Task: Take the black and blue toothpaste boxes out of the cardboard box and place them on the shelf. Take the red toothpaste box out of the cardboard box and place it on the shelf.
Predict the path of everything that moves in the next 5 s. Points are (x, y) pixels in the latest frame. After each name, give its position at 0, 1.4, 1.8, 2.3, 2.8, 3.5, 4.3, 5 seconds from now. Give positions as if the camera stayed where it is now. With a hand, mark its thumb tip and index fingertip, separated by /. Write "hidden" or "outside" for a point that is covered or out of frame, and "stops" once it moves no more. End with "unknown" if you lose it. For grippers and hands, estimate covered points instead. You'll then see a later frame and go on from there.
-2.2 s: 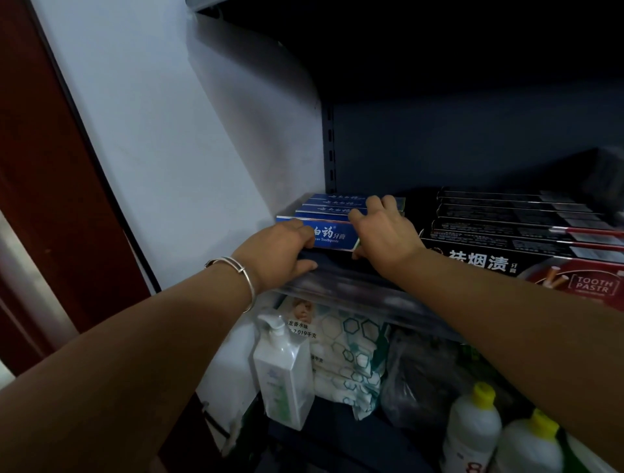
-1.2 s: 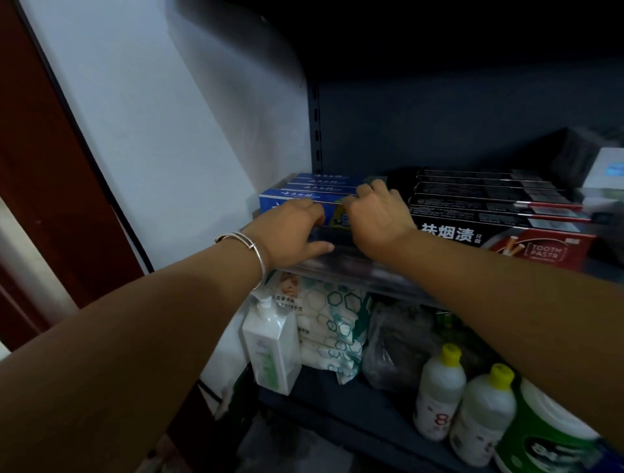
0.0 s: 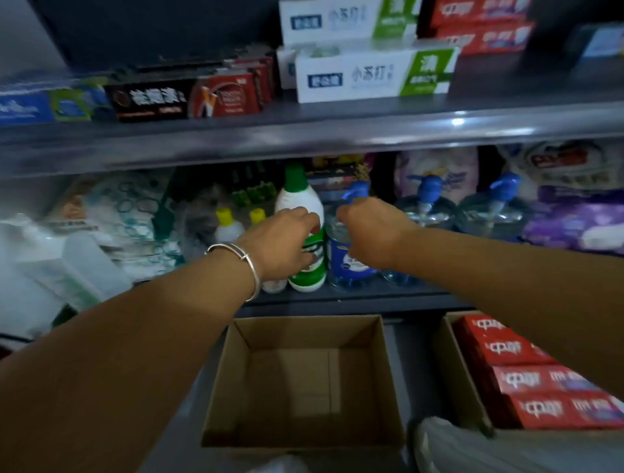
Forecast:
red toothpaste box: (499, 325) (499, 325) (499, 325) (499, 325) (499, 325) (499, 324) (524, 316) (525, 295)
left hand: (319, 251)/(316, 227) (507, 346)/(502, 323) (533, 346)/(525, 323) (536, 341)/(527, 318) (525, 341)/(518, 320) (525, 346)/(518, 324) (535, 341)/(526, 319) (527, 364)/(519, 329)
right hand: (353, 236)/(345, 220) (552, 327)/(540, 312) (574, 330)/(560, 309) (560, 338)/(538, 313) (538, 329)/(521, 308) (546, 339)/(519, 304) (572, 326)/(553, 299) (571, 320)/(563, 283)

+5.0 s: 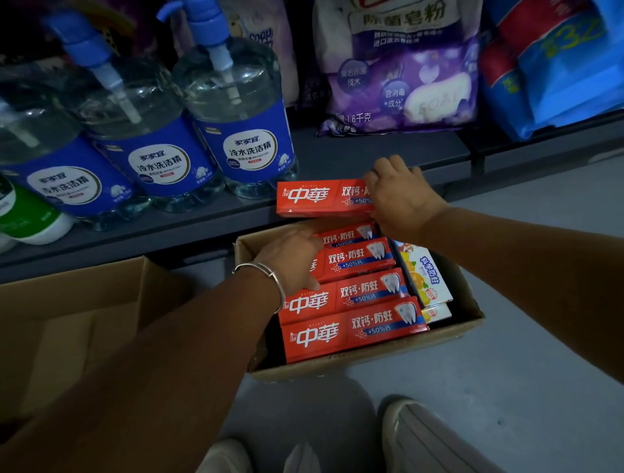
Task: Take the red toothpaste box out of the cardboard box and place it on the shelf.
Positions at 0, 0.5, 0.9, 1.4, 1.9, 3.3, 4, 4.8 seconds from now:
red toothpaste box: (337, 197) (338, 197) (339, 169) (300, 41) outside outside outside outside
red toothpaste box: (328, 262) (327, 259) (324, 236) (295, 146) (223, 45) outside outside outside
left hand: (320, 283)/(323, 241) (312, 269)/(318, 245) (308, 259)/(318, 217) (265, 171)/(283, 128) (176, 77)/(210, 14) outside outside outside
right hand: (365, 221)/(363, 174) (366, 218)/(363, 174) (374, 186)/(368, 143) (354, 65)/outside outside outside outside outside

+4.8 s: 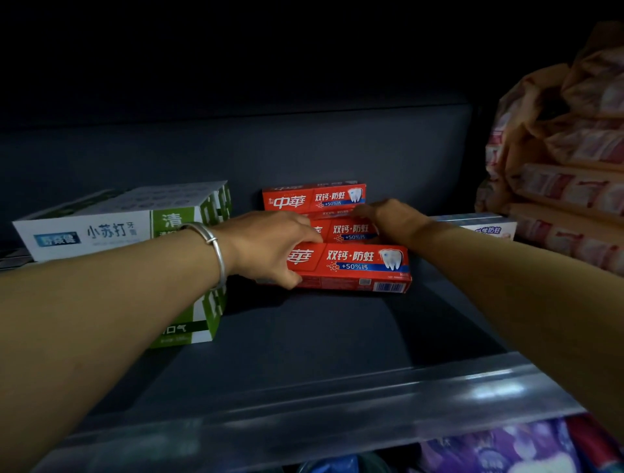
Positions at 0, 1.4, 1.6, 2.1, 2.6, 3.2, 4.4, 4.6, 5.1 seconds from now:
red toothpaste box: (329, 266) (327, 263) (330, 261) (337, 256) (335, 197) (319, 205) stops
left hand: (307, 279)/(330, 236) (309, 277)/(330, 237) (312, 275)/(332, 233) (317, 273)/(333, 228) (311, 235)/(330, 202) (295, 251)/(310, 242) (307, 268)/(309, 256) (323, 271)/(322, 257) (400, 345)/(381, 293)
right hand: (347, 218)/(354, 213) (359, 217)/(358, 211) (360, 219)/(361, 212) (353, 251)/(349, 247) (360, 195)/(353, 180) (340, 195)/(331, 180) (350, 214)/(344, 176) (348, 234)/(337, 208) (439, 319)/(426, 282)

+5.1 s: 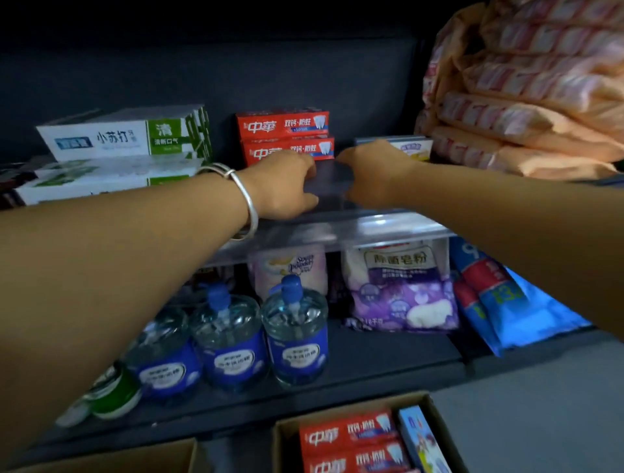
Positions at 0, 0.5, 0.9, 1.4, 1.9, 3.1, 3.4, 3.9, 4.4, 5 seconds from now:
red toothpaste box: hidden outside outside outside (364, 464) (365, 443) (365, 443) (365, 406) (362, 344) (384, 285)
red toothpaste box: hidden outside outside outside outside outside outside outside (375, 408) (387, 366)
left hand: (317, 196)/(311, 171) (352, 363)/(350, 331) (352, 449)/(354, 415) outside/(353, 454) (353, 470)/(354, 437) outside outside outside/(374, 456) (355, 423)/(368, 389) (357, 380)/(381, 337)
right hand: (343, 183)/(342, 165) (385, 354)/(376, 328) (374, 471)/(370, 436) outside/(354, 466) (377, 471)/(359, 431) (382, 451)/(371, 414) (380, 451)/(370, 414) (377, 415)/(370, 387) (374, 350)/(367, 330) (406, 298)/(390, 275)

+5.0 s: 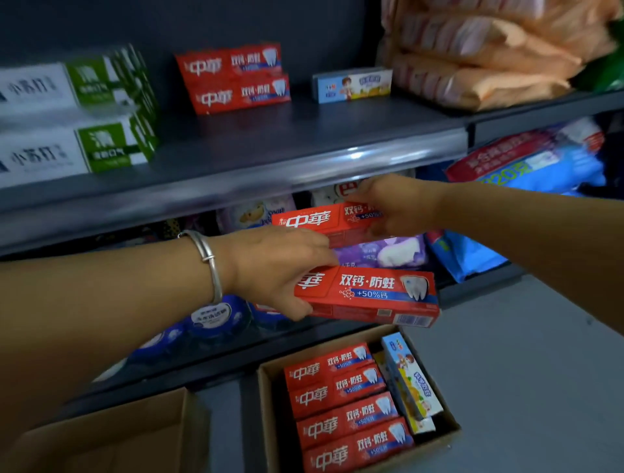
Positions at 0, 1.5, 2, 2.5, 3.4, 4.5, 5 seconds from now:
red toothpaste box: (340, 221) (241, 52) (237, 58) (234, 62) stops
red toothpaste box: (343, 295) (241, 104) (239, 103) (243, 106) (249, 106) (242, 96) (240, 99)
left hand: (316, 310)/(339, 270) (231, 124)/(245, 87) (231, 121)/(243, 89) (235, 123)/(246, 91) (239, 124)/(251, 87) (230, 115)/(236, 74) (227, 111)/(231, 110)
right hand: (365, 234)/(350, 214) (259, 72)/(246, 31) (251, 70)/(236, 30) (244, 74)/(230, 34) (244, 51)/(242, 43) (259, 93)/(245, 84) (260, 93)/(245, 80)

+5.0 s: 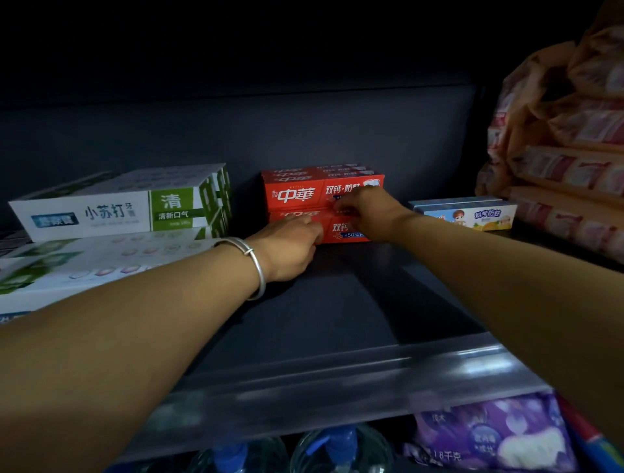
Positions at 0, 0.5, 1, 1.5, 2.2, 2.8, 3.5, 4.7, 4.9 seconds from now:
left hand: (315, 243)/(317, 239) (315, 242)/(317, 238) (320, 251)/(318, 243) (392, 283)/(388, 264) outside outside outside outside outside
right hand: (351, 219)/(334, 203) (345, 213)/(329, 197) (357, 218)/(344, 201) (415, 277)/(402, 246) outside outside outside outside outside

